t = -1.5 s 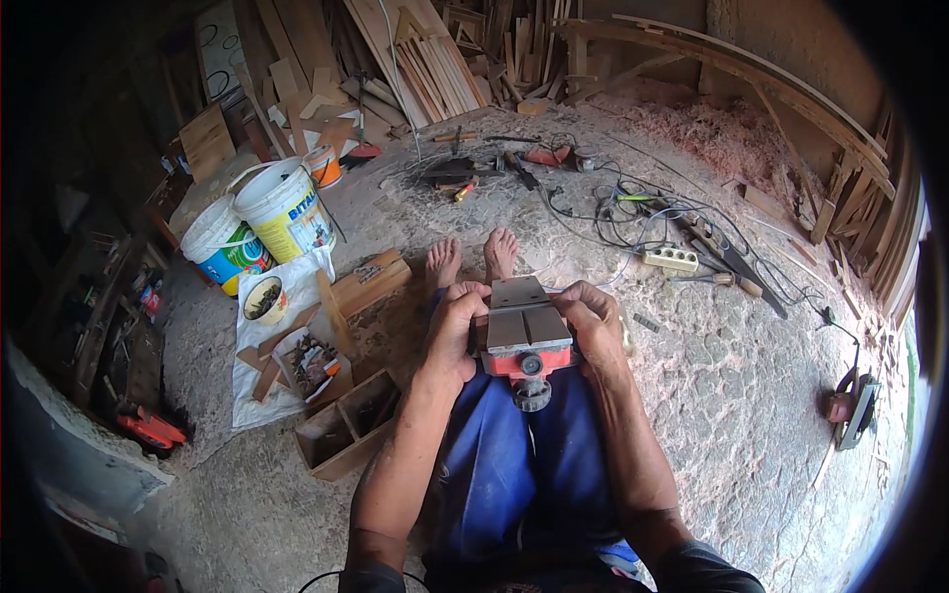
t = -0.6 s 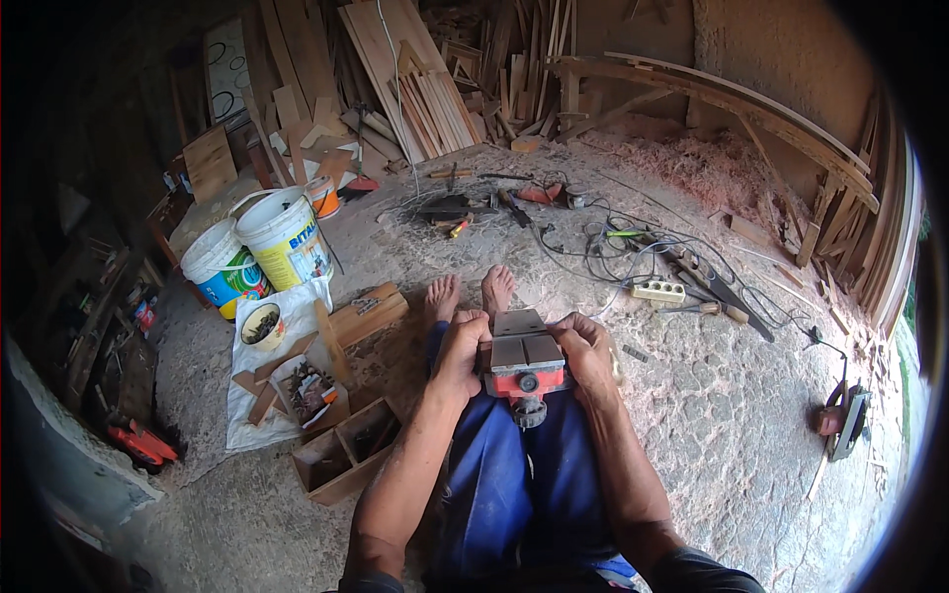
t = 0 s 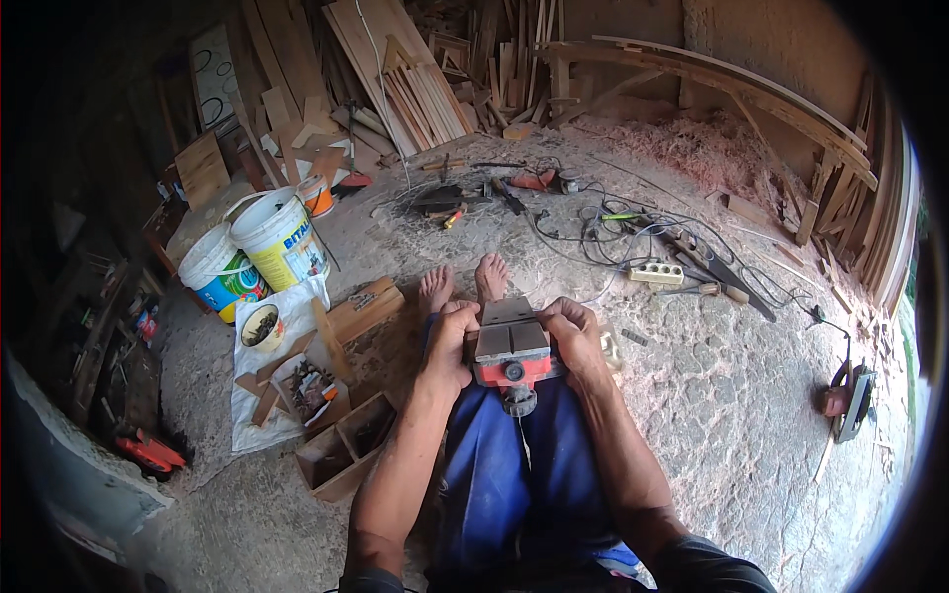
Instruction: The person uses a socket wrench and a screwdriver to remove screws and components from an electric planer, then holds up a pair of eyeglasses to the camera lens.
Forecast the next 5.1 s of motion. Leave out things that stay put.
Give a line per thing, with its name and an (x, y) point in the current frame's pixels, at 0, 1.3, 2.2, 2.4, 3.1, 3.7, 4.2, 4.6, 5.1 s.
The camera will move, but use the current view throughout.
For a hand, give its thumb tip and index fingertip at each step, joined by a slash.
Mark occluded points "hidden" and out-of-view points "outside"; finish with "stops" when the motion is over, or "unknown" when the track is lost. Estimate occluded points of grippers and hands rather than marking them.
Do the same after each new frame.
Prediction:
red electric planer: (512, 345) (514, 343) (515, 344) (515, 345) (513, 344) (510, 344) (459, 381) (450, 387) (485, 369)
T-handle socket wrench: hidden hidden hidden hidden hidden hidden (570, 337) (563, 342) (570, 356)
left hand: (476, 308)/(475, 304) (472, 321)/(474, 308) (471, 317)/(473, 307) (470, 319)/(471, 307) (466, 323)/(469, 314) (463, 323)/(465, 312) (399, 374)/(398, 352) (392, 394)/(383, 362) (440, 389)/(420, 344)
right hand: (542, 313)/(540, 326) (544, 313)/(541, 325) (548, 317)/(543, 324) (548, 316)/(543, 323) (545, 313)/(543, 325) (546, 315)/(540, 322) (592, 339)/(591, 344) (553, 360)/(553, 350) (538, 359)/(542, 351)

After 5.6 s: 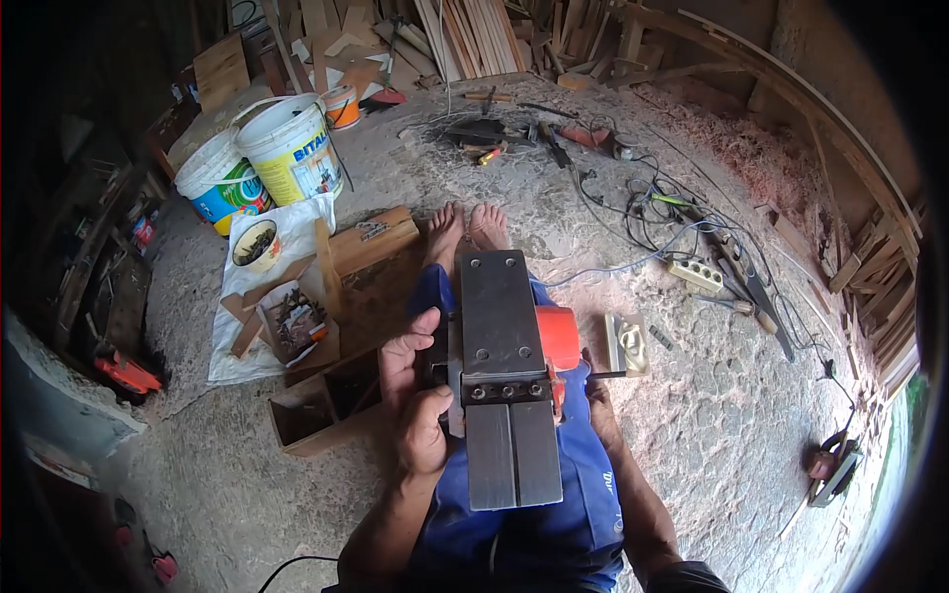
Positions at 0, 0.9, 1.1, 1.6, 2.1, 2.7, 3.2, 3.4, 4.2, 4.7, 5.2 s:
red electric planer: (506, 378) (521, 377) (520, 378) (521, 379) (523, 378) stops
T-handle socket wrench: (601, 375) (691, 249) (668, 243) (646, 232) (633, 225) (592, 216) (619, 224) (599, 225) (606, 241) (578, 254) (569, 254)
left hand: (439, 396)/(427, 335) (458, 381)/(447, 338) (459, 380)/(448, 338) (461, 380)/(450, 340) (460, 381)/(450, 339) (464, 381)/(456, 344) stops
right hand: (582, 379)/(575, 364) (854, 81)/outside (816, 51)/outside (771, 48)/outside (752, 18)/outside outside (661, 87)/(643, 52) (615, 162)/(575, 134) (672, 100)/(611, 65) (654, 97)/(578, 63) (640, 106)/(567, 71)

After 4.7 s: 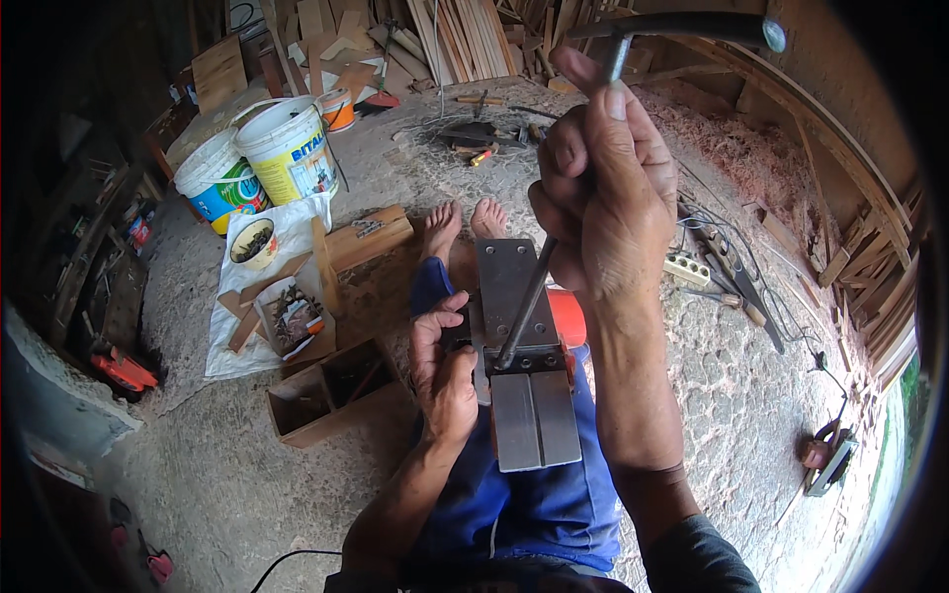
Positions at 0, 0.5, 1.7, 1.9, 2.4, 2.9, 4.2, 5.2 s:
red electric planer: (523, 353) (522, 353) (522, 354) (521, 354) (523, 354) (523, 355) (521, 329) (520, 321)
T-handle socket wrench: (560, 222) (552, 223) (629, 224) (628, 225) (622, 227) (630, 210) (591, 276) (587, 281)
left hand: (465, 354)/(458, 318) (467, 355)/(458, 318) (463, 356)/(457, 318) (462, 355)/(456, 317) (465, 354)/(458, 317) (464, 354)/(458, 317) (476, 301)/(476, 276) (475, 284)/(473, 267)
right hand: (617, 87)/(557, 62) (607, 94)/(548, 69) (683, 114)/(639, 83) (681, 114)/(638, 84) (677, 111)/(630, 86) (699, 49)/(649, 9) (585, 260)/(578, 270) (573, 267)/(562, 279)

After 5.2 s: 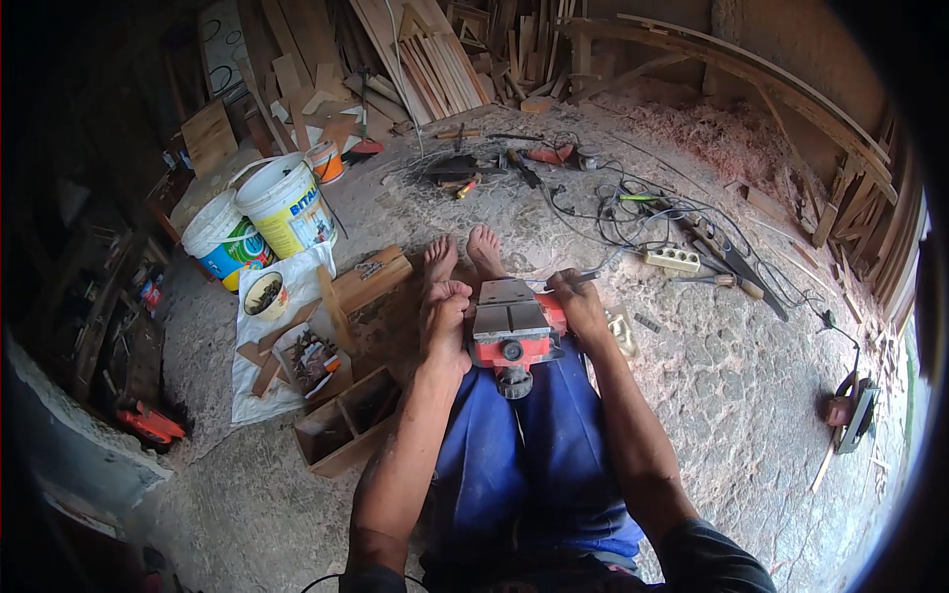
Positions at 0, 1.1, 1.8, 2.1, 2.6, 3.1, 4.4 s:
red electric planer: (512, 329) (489, 328) (520, 325) (511, 325) (503, 328) (510, 325) (486, 351)
T-handle socket wrench: (571, 285) (539, 284) (566, 273) (552, 273) (546, 279) (561, 283) (558, 297)
left hand: (466, 302)/(463, 288) (442, 308)/(438, 299) (473, 299)/(472, 290) (467, 301)/(465, 291) (462, 304)/(459, 293) (468, 302)/(463, 294) (453, 337)/(508, 335)
right hand: (555, 274)/(548, 287) (526, 279)/(522, 286) (552, 259)/(557, 262) (546, 261)/(549, 262) (543, 265)/(546, 268) (549, 275)/(553, 277) (551, 285)/(554, 278)

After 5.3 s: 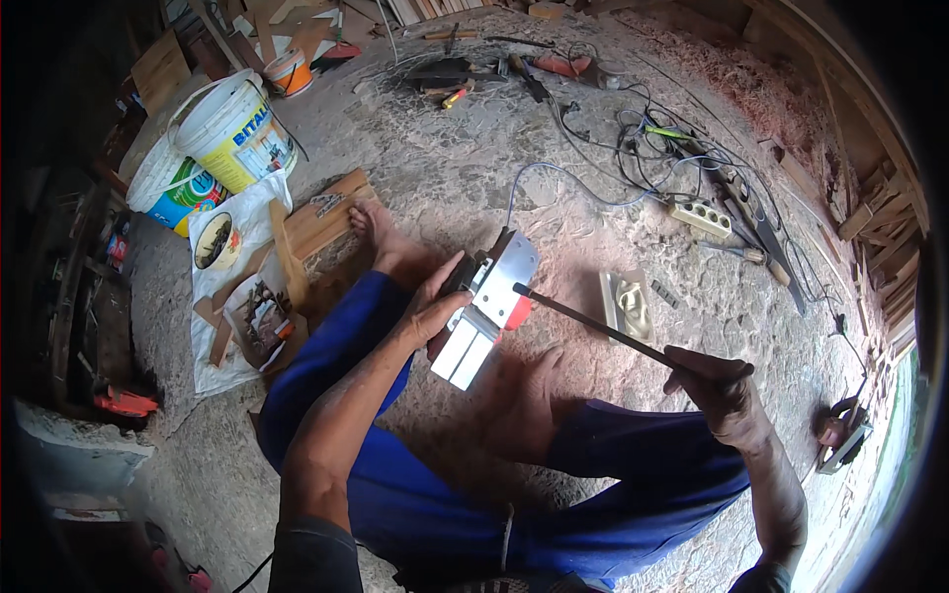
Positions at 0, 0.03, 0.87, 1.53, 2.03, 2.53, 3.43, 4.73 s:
red electric planer: (483, 308) (483, 314) (486, 326) stops
T-handle socket wrench: (623, 338) (620, 343) (562, 378) (566, 369) (561, 362) (552, 366) (564, 387) (572, 379)
left hand: (462, 298)/(453, 257) (466, 302)/(458, 259) (456, 323)/(457, 279) (462, 324)/(458, 279) (470, 321)/(449, 283) stops
right hand: (685, 372)/(671, 351) (676, 380)/(663, 354) (624, 418)/(602, 395) (631, 399)/(604, 384) (623, 388)/(599, 373) (605, 398)/(594, 382) (627, 424)/(600, 398) (636, 430)/(606, 391)

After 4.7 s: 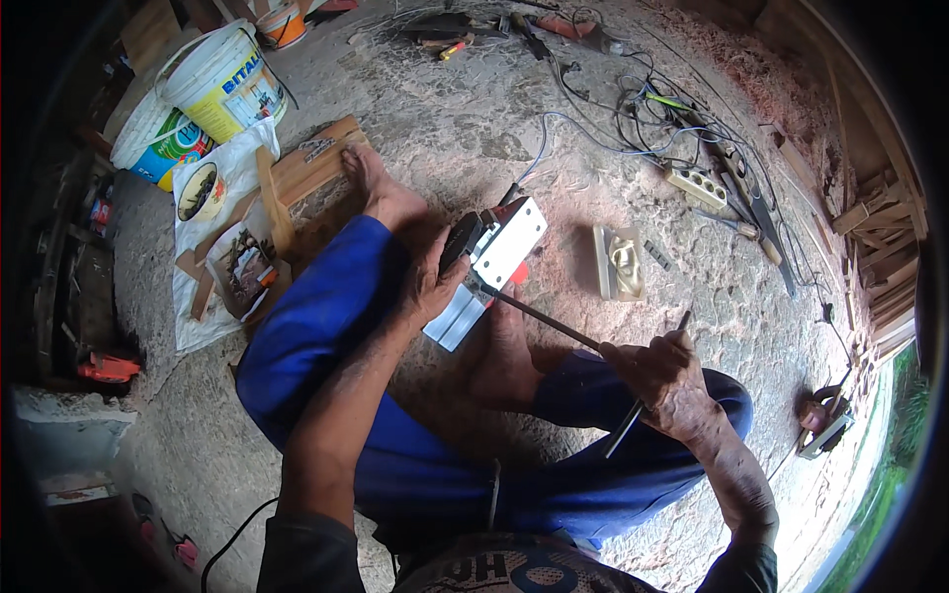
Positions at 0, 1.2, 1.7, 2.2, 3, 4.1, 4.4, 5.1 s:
red electric planer: (483, 271) (485, 274) (486, 274) (484, 269) (462, 240) (504, 289) (498, 284) (495, 287)
T-handle socket wrench: (572, 332) (571, 336) (574, 326) (733, 281) hidden (677, 385) stops
left hand: (465, 261)/(447, 228) (467, 263)/(448, 230) (467, 265)/(447, 231) (475, 254)/(463, 242) (327, 196)/(481, 196) (386, 286)/(400, 235) (382, 270)/(407, 264) (386, 273)/(407, 264)
right hand: (634, 391)/(607, 346) (621, 368)/(613, 350) (621, 352)/(615, 341) (737, 346)/(731, 325) (743, 269)/(719, 203) (550, 228)/(514, 228) (549, 227)/(515, 223) (549, 226)/(518, 221)

